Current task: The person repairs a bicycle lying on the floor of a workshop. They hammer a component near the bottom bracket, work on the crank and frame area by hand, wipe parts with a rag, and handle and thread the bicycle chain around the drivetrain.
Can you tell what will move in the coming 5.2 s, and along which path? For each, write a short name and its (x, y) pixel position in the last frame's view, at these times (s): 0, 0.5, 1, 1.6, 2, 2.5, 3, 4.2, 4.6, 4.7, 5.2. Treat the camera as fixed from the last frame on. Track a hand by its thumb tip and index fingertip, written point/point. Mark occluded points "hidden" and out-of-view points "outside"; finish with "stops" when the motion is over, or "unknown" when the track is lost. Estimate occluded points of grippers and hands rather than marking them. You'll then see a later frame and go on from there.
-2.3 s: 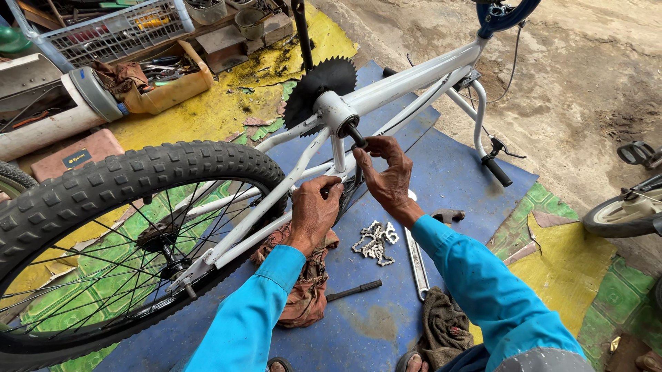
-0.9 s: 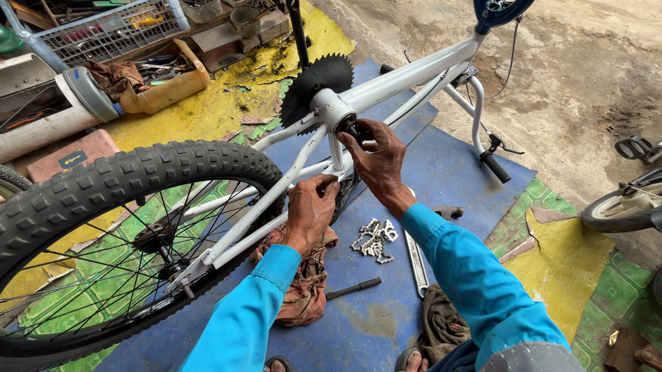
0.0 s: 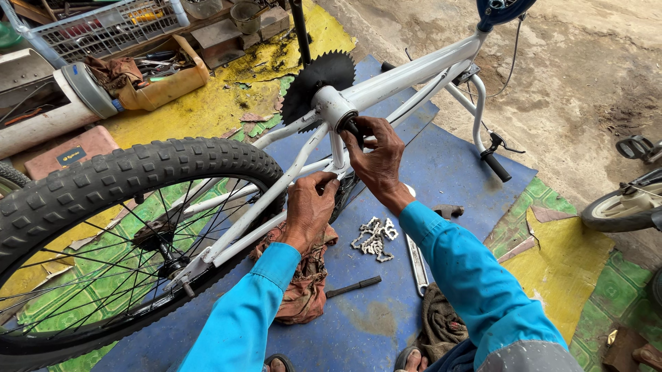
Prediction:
metal lock nut: hidden hidden hidden (334, 180) (348, 190) (360, 191) (357, 186) hidden hidden (358, 135) (358, 133)
left hand: (337, 182)/(336, 179) (338, 180)/(338, 175) (330, 168)/(337, 179) (304, 151)/(329, 158) (331, 169)/(340, 169) (338, 171)/(341, 177) (335, 172)/(339, 176) (343, 157)/(346, 138) (344, 152)/(348, 137) (346, 150)/(349, 132) (346, 148)/(354, 134)
right hand: (344, 133)/(354, 118) (343, 131)/(353, 118) (341, 136)/(355, 122) (334, 192)/(335, 167) (349, 201)/(354, 184) (357, 196)/(365, 187) (352, 191)/(359, 181) unknown

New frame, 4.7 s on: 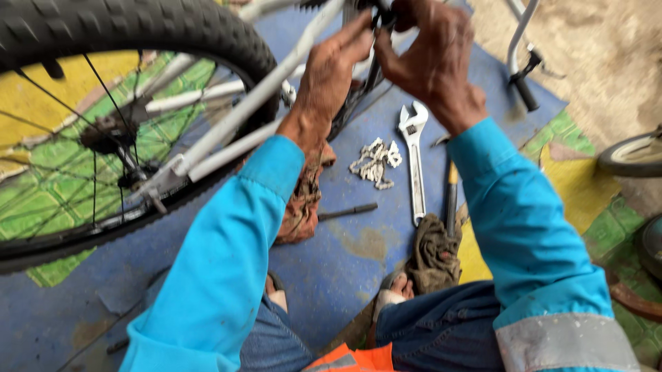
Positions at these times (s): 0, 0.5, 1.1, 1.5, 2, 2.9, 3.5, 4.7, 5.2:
metal lock nut: (384, 19) (385, 14) (377, 2) (377, 2) (378, 2) (378, 1) outside hidden outside
left hand: (367, 39)/(371, 14) (367, 36)/(377, 18) (365, 37)/(374, 24) (366, 40)/(372, 27) (371, 47)/(367, 28) (374, 52)/(360, 30) (373, 55)/(358, 31) (376, 57)/(370, 30) (372, 54)/(355, 28)
right hand: (385, 30)/(398, 15) (373, 18)/outside (368, 15)/outside (364, 14)/outside (365, 14)/outside (367, 12)/outside (367, 13)/outside unknown

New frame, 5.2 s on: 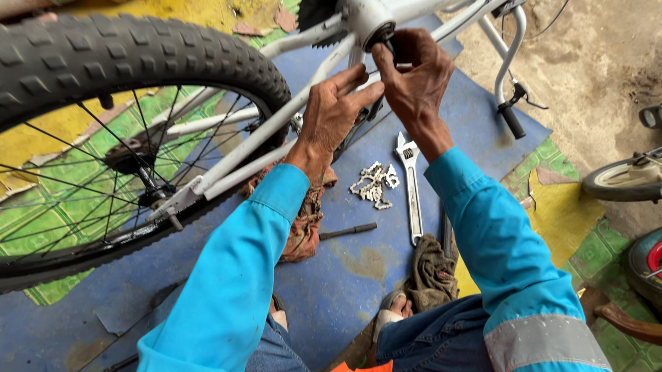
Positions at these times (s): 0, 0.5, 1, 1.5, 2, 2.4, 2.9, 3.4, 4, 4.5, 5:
right hand: (378, 43)/(392, 35) (376, 45)/(389, 35) (372, 52)/(387, 31) (377, 46)/(395, 46) (373, 60)/(393, 38) (373, 56)/(392, 41) (371, 57)/(392, 44) (371, 63)/(392, 39) (369, 53)/(389, 41) (373, 60)/(393, 40) (368, 59)/(396, 41)

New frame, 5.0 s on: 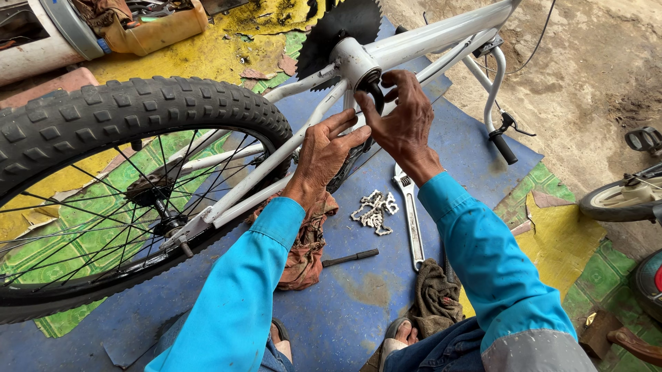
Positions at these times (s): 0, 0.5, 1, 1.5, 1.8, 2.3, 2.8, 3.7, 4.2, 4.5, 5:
right hand: (360, 99)/(384, 84) (361, 97)/(383, 82) (356, 97)/(381, 85) (361, 89)/(378, 90) (359, 93)/(378, 84) (365, 85)/(378, 98) (362, 96)/(378, 85) (362, 92)/(378, 87) (369, 78)/(368, 94) (364, 80)/(366, 91) (361, 88)/(372, 88)

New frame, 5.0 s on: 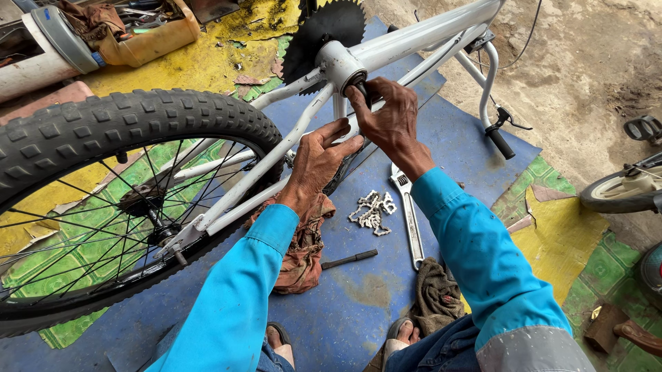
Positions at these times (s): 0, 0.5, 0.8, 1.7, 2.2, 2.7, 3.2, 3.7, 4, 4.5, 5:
silver adjustable wrench: (410, 214) (410, 214) (410, 214) (410, 214) (413, 213) (415, 210) (411, 190) (380, 169) (363, 158) (352, 145) (353, 137)
left hand: (358, 142)/(346, 120) (359, 140)/(347, 119) (361, 140)/(346, 120) (369, 142)/(357, 125) (377, 147)/(364, 137) (368, 153)/(356, 147) (360, 146)/(341, 155) (350, 142)/(337, 145) (348, 146)/(332, 152) stops
right hand: (349, 90)/(360, 89) (349, 96)/(365, 93) (373, 86)/(374, 89) (401, 211)/(416, 201) (397, 209)/(412, 199) (393, 191)/(408, 197) (398, 175)/(397, 181) (374, 149)/(366, 164) (363, 146)/(353, 159) (354, 138)/(344, 148) (352, 132)/(339, 143)

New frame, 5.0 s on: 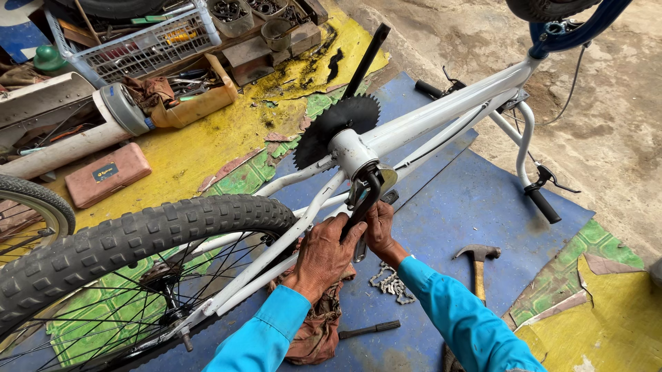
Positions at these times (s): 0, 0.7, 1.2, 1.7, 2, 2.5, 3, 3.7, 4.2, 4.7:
silver adjustable wrench: (370, 210) (371, 204) (374, 204) (390, 189) (403, 182) (396, 195) (368, 211) (395, 186) (406, 183) (365, 222)
right hand: (370, 203)/(358, 210) (369, 200)/(359, 207) (367, 202)/(356, 205) (376, 194)/(379, 200) (386, 190)/(388, 187) (388, 198)/(386, 206) (366, 204)/(353, 209) (383, 190)/(386, 196) (394, 191)/(393, 187) (372, 207)/(358, 218)

